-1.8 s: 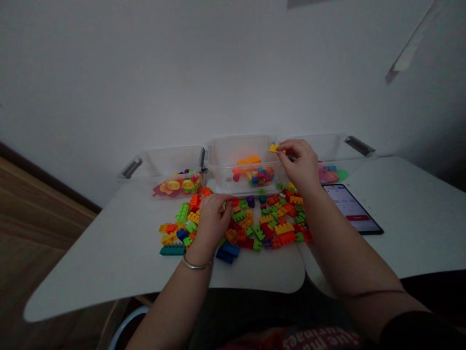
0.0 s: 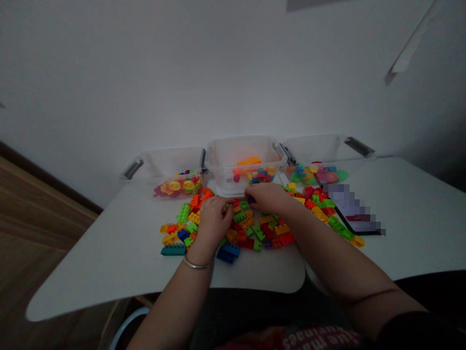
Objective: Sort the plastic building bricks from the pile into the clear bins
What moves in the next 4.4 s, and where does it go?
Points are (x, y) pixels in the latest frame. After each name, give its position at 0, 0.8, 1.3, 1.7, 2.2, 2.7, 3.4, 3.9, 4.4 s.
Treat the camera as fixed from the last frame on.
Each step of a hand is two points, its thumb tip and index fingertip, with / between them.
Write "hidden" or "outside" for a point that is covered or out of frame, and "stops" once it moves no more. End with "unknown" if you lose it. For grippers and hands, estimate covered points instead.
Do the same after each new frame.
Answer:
purple brick: (250, 199) (272, 160) (261, 172) (261, 172) (261, 172) (261, 172) (261, 172) (261, 172) hidden
small lime green brick: (244, 205) (244, 205) (244, 205) (244, 205) (244, 205) (244, 204) (247, 198) (271, 154) (238, 181)
right hand: (252, 204)/(248, 200) (276, 156)/(274, 153) (271, 160)/(271, 166) (281, 150)/(275, 148) (259, 191)/(252, 191) (245, 203)/(242, 204) (245, 202)/(236, 196) (272, 158)/(268, 152) (267, 160)/(264, 166)

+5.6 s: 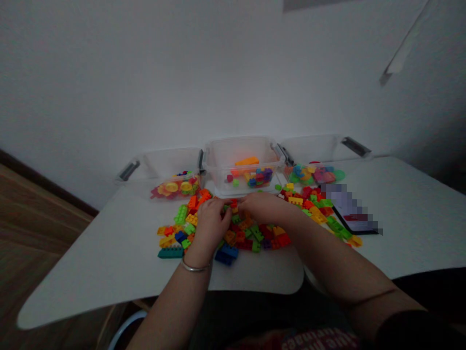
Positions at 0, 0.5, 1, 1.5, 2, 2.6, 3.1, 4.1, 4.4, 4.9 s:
golden yellow brick: (249, 205) (252, 186) (256, 165) hidden hidden hidden hidden hidden hidden hidden
long lime green brick: (238, 218) (238, 218) (238, 218) (238, 218) (238, 218) (238, 218) (238, 218) (252, 177) (275, 151) (265, 171)
left hand: (228, 209)/(232, 203) (228, 210)/(231, 203) (228, 209)/(231, 204) (228, 209)/(232, 204) (228, 209)/(233, 205) (221, 208)/(223, 192) (223, 208)/(225, 195) (224, 208)/(227, 199) stops
right hand: (251, 212)/(241, 218) (250, 208)/(246, 211) (260, 169)/(254, 160) (264, 163)/(259, 162) (262, 164)/(259, 166) (247, 184)/(240, 187) (248, 208)/(236, 214) (254, 181)/(246, 175) (276, 154)/(269, 147) (265, 165)/(260, 167)

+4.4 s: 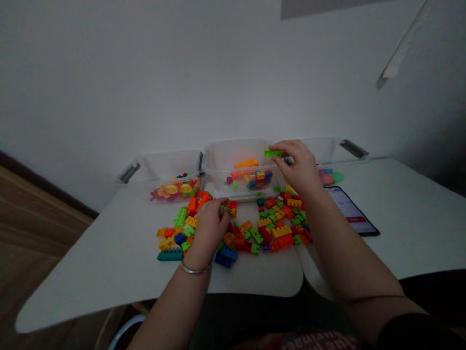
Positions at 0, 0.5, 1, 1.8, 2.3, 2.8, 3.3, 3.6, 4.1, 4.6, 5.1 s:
long lime green brick: (273, 154) (264, 173) (264, 173) (264, 173) (264, 173) (264, 173) (264, 173) (264, 173) hidden hidden hidden
small red brick: hidden hidden hidden hidden hidden (271, 177) (275, 162) (273, 164) hidden hidden hidden
right hand: (275, 157)/(268, 149) (265, 167)/(259, 169) (266, 163)/(263, 160) (263, 207)/(258, 207) (262, 207)/(259, 208) (273, 179)/(268, 178) (281, 165)/(273, 164) (278, 170)/(270, 165) (269, 181)/(265, 181) (261, 202)/(264, 200) (262, 204)/(263, 202)

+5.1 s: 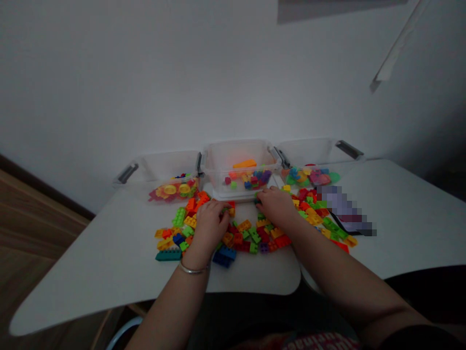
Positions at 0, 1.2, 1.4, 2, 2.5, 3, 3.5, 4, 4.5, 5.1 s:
small teal brick: (258, 201) (263, 175) (277, 165) (258, 177) stops
tiny green piece: hidden hidden hidden hidden hidden (260, 216) (259, 215) (255, 211) (241, 204) (232, 206)
left hand: (225, 212)/(230, 207) (225, 212)/(230, 208) (225, 212)/(230, 208) (224, 212)/(230, 209) (224, 213)/(229, 208) (226, 212)/(231, 207) (226, 213)/(231, 208) (226, 212)/(231, 208) (236, 213)/(238, 204) (230, 207)/(228, 204)
right hand: (260, 204)/(260, 202) (268, 180)/(265, 171) (281, 170)/(281, 163) (266, 169)/(261, 167) (264, 174)/(260, 166) (259, 194)/(254, 193) (263, 215)/(256, 213) (256, 211)/(253, 210) (246, 206)/(244, 203) (246, 208)/(245, 208)

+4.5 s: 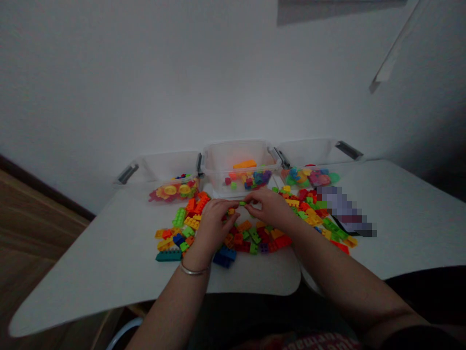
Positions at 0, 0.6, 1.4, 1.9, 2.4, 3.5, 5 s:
tiny green piece: hidden hidden (254, 213) (254, 213) (255, 211) (248, 205) hidden
left hand: (237, 213)/(239, 205) (231, 207)/(228, 205) (176, 169)/(178, 168) (180, 172)/(185, 181) (182, 167)/(188, 163) (245, 210)/(247, 203) (181, 179)/(183, 180)
right hand: (246, 206)/(244, 203) (247, 209)/(245, 208) (256, 209)/(254, 208) (256, 212)/(253, 209) (257, 215)/(253, 209) (249, 208)/(247, 202) (261, 200)/(260, 194)

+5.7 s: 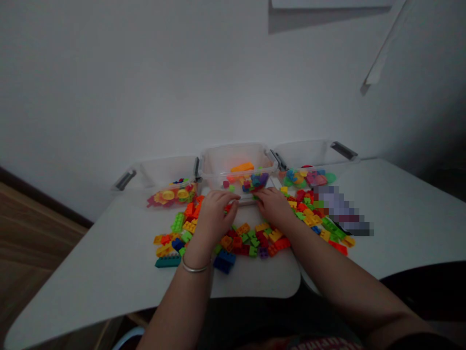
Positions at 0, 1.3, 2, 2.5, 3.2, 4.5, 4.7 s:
tiny green piece: hidden hidden (243, 203) (234, 201) (178, 181) hidden hidden
left hand: (235, 203)/(239, 201) (239, 214)/(243, 214) (239, 209)/(241, 200) (231, 204)/(231, 201) (175, 183)/(175, 183) (237, 209)/(243, 208) (238, 211)/(243, 210)
right hand: (258, 201)/(253, 195) (249, 202)/(243, 198) (245, 208)/(244, 206) (261, 196)/(261, 197) (272, 198)/(272, 192) stops

